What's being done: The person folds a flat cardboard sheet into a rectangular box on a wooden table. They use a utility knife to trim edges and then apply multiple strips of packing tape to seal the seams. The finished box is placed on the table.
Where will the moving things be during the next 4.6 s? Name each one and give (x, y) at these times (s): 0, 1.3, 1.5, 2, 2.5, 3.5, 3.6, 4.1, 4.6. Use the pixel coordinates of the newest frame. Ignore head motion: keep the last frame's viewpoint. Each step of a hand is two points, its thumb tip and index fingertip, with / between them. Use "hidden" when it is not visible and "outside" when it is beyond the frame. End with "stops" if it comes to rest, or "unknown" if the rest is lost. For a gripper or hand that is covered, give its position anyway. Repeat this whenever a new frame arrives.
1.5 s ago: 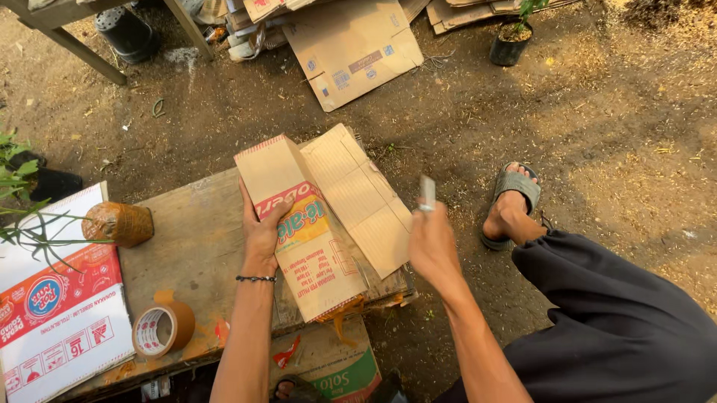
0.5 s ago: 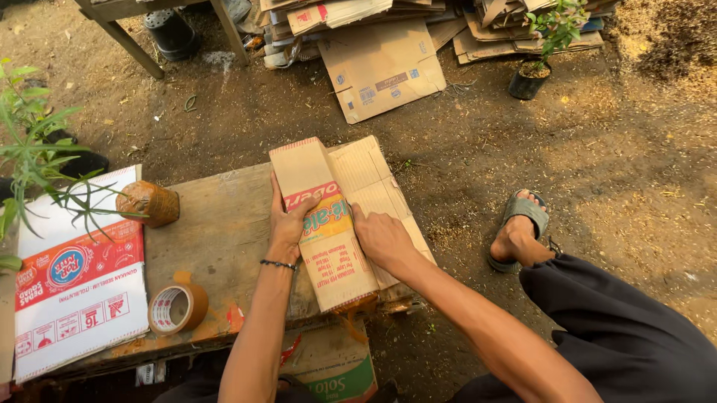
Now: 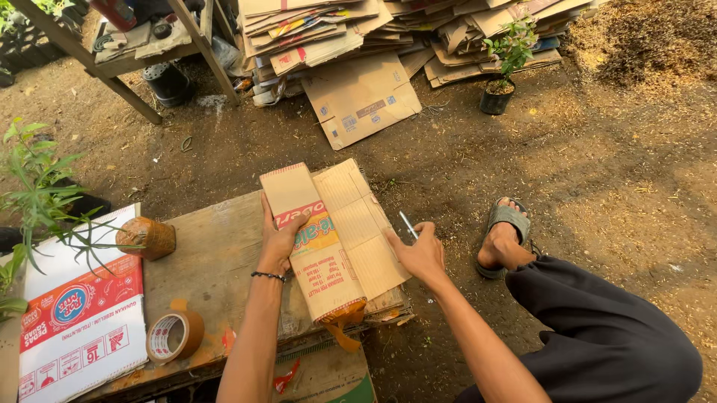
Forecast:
folded printed cardboard box: (313, 243) (319, 241) (319, 241) (304, 246) (290, 254) (276, 271) (291, 286) (290, 292) (290, 292)
white utility knife: (410, 227) (399, 167) (459, 127) (370, 203) (343, 210) stops
plain cardboard offcut: (363, 226) (373, 195) (426, 147) (385, 208) stops
left hand: (308, 213)/(262, 191) (315, 207)/(314, 212) (314, 208)/(314, 214) (296, 214)/(297, 210) (274, 226)/(278, 219) (176, 282)/(131, 281) (248, 274)/(208, 254) (305, 267)/(300, 262) (306, 262)/(300, 261)
right hand: (391, 232)/(415, 227) (397, 185)/(404, 189) (445, 149)/(449, 154) (378, 217)/(379, 204) (294, 261)/(310, 236) (318, 299)/(299, 237) (323, 306)/(298, 249) (303, 303)/(327, 242) (338, 311)/(342, 249)

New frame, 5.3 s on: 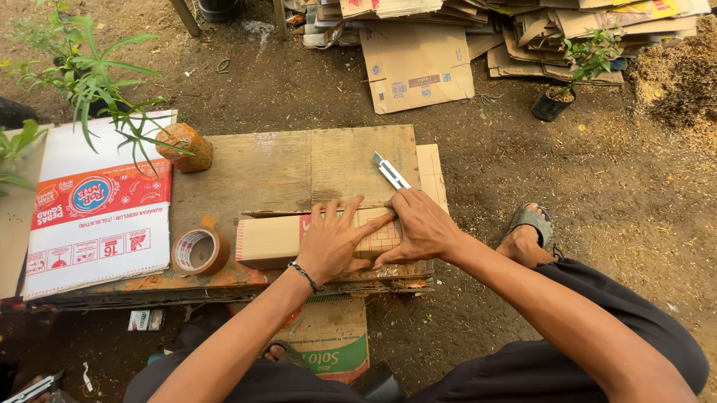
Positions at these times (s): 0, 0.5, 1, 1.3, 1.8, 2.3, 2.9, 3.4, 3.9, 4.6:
folded printed cardboard box: (330, 238) (331, 236) (333, 234) (343, 237) (347, 236) (325, 225) stops
brown packing tape roll: (201, 251) (201, 251) (201, 251) (201, 251) (201, 246) (196, 195) (399, 159) (397, 164) (393, 168) (385, 169)
left hand: (377, 265)/(393, 214) (379, 262)/(393, 214) (383, 252)/(394, 207) (384, 248)/(391, 203) (386, 249)/(392, 200) (382, 225)/(368, 178) (381, 205)/(371, 188) (386, 207)/(347, 153) (391, 208)/(366, 162) (388, 208)/(372, 173)
right hand: (378, 269)/(396, 212) (392, 262)/(395, 210) (396, 251)/(395, 201) (387, 216)/(375, 167) (208, 248)/(229, 226) (201, 177)/(230, 167) (399, 150)/(409, 127) (380, 153)/(395, 135) (370, 160)/(390, 147) (381, 171)/(396, 134)

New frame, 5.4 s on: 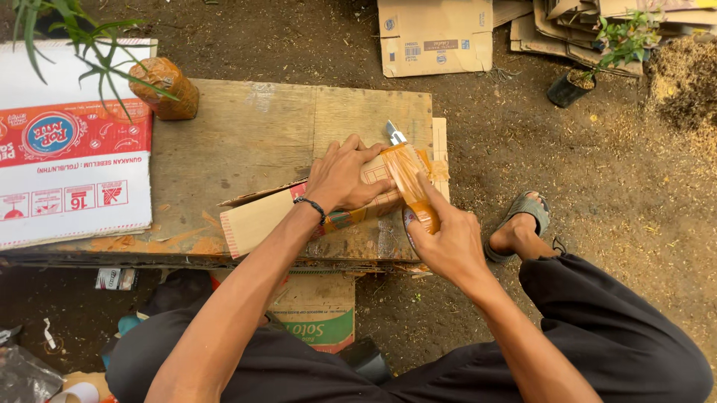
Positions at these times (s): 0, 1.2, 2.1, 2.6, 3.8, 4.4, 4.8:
folded printed cardboard box: (323, 204) (318, 197) (317, 193) (323, 192) (311, 185) (316, 182) (312, 179)
brown packing tape roll: (421, 224) (404, 209) (400, 216) (408, 236) (411, 165) (397, 141) (407, 170)
left hand: (392, 187)/(380, 145) (382, 208)/(404, 151) (387, 202)/(413, 137) (376, 212)/(377, 161) (364, 172)/(365, 163) (366, 200)/(364, 126) (372, 197)/(360, 132)
right hand: (417, 223)/(424, 173) (397, 222)/(401, 186) (388, 226)/(400, 185) (405, 227)/(437, 192) (393, 186)/(431, 142) (376, 159)/(399, 141) (391, 183)/(409, 165)

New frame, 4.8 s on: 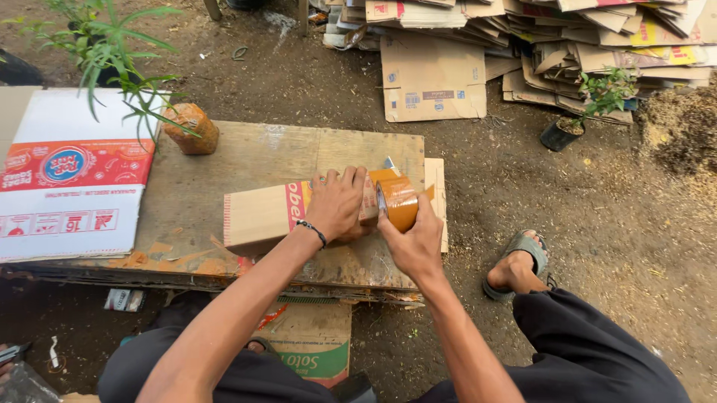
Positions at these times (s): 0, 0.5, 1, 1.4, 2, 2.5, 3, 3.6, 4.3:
folded printed cardboard box: (314, 210) (312, 210) (312, 210) (303, 225) (309, 221) stops
brown packing tape roll: (398, 204) (397, 247) (393, 251) (398, 219) (385, 168) stops
left hand: (369, 229)/(359, 170) (370, 234)/(357, 172) (369, 233)/(358, 169) (362, 215)/(355, 209) (357, 267)/(352, 188) (356, 243)/(358, 186) (357, 241)/(359, 183) (355, 239)/(359, 184) (354, 257)/(361, 204)
right hand: (382, 214)/(400, 199) (383, 254)/(401, 240) (380, 256)/(396, 246) (379, 230)/(392, 214) (370, 154)/(380, 164) stops

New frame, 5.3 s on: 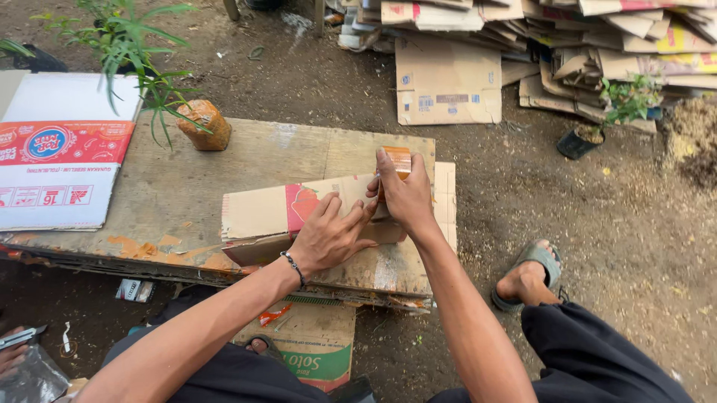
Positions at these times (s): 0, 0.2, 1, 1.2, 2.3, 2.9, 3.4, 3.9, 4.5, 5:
brown packing tape roll: (394, 169) (393, 171) (384, 141) (379, 141) (380, 147) (382, 185) (384, 180) (388, 188) (399, 250) (392, 289)
left hand: (372, 244)/(372, 199) (355, 260)/(365, 211) (332, 222)/(367, 199) (329, 218)/(366, 195) (310, 225)/(365, 204) (341, 281)/(361, 241) (353, 247)/(364, 221) (364, 248)/(379, 226) (367, 242)/(374, 223) (367, 248)/(372, 230)
right hand: (379, 153)/(389, 165) (377, 156)/(390, 167) (368, 120)/(382, 137) (368, 112)/(373, 128) (363, 145)/(371, 148) (355, 197)/(373, 181) (361, 189)/(373, 181) (371, 200)/(379, 184) (384, 257)/(391, 240) (378, 293)/(391, 277)

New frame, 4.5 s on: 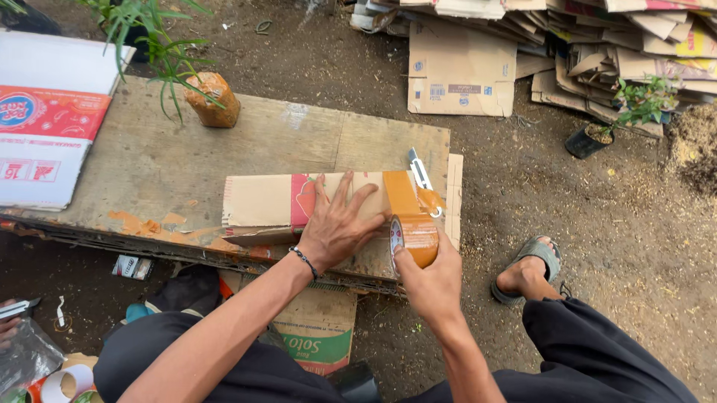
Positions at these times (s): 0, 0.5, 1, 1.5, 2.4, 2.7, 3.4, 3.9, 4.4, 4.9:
folded printed cardboard box: (319, 207) (318, 209) (317, 208) (316, 193) (319, 178) (318, 176) (317, 170) (317, 173) (319, 169) (327, 198)
brown packing tape roll: (413, 242) (400, 280) (395, 279) (398, 243) (395, 225) (400, 226) (396, 215) (396, 219) (399, 209) (420, 166)
left hand: (378, 231)/(386, 213) (377, 238)/(384, 220) (375, 236)/(378, 219) (378, 198)/(373, 176) (374, 162)/(366, 151) (372, 160)/(368, 150) (359, 215)/(370, 149) (351, 198)/(377, 155) (365, 196)/(382, 151) (381, 192)/(395, 168)
right hand: (398, 248)/(405, 231) (386, 283)/(400, 268) (384, 277)/(395, 274) (387, 235)/(394, 237) (385, 212)/(392, 216) (382, 220)/(398, 216) (382, 211)/(395, 206) (382, 212)/(393, 213) (382, 201)/(392, 200) (402, 157)/(413, 158)

